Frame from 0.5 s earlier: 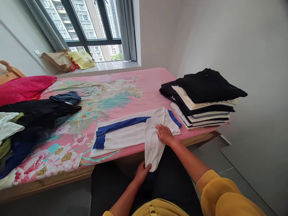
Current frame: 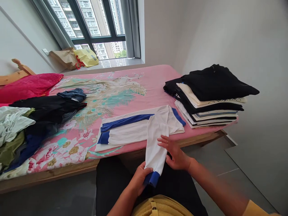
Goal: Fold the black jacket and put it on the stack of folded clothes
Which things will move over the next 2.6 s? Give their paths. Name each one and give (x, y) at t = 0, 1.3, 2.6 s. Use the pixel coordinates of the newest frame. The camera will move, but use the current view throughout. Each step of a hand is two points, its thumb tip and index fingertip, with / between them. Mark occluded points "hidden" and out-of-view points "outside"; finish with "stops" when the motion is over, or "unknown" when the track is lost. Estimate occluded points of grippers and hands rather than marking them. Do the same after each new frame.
left hand: (154, 169)/(154, 163) (154, 175)/(157, 161) unknown
right hand: (168, 156)/(158, 145) (164, 167)/(158, 165) (161, 133)/(159, 132)

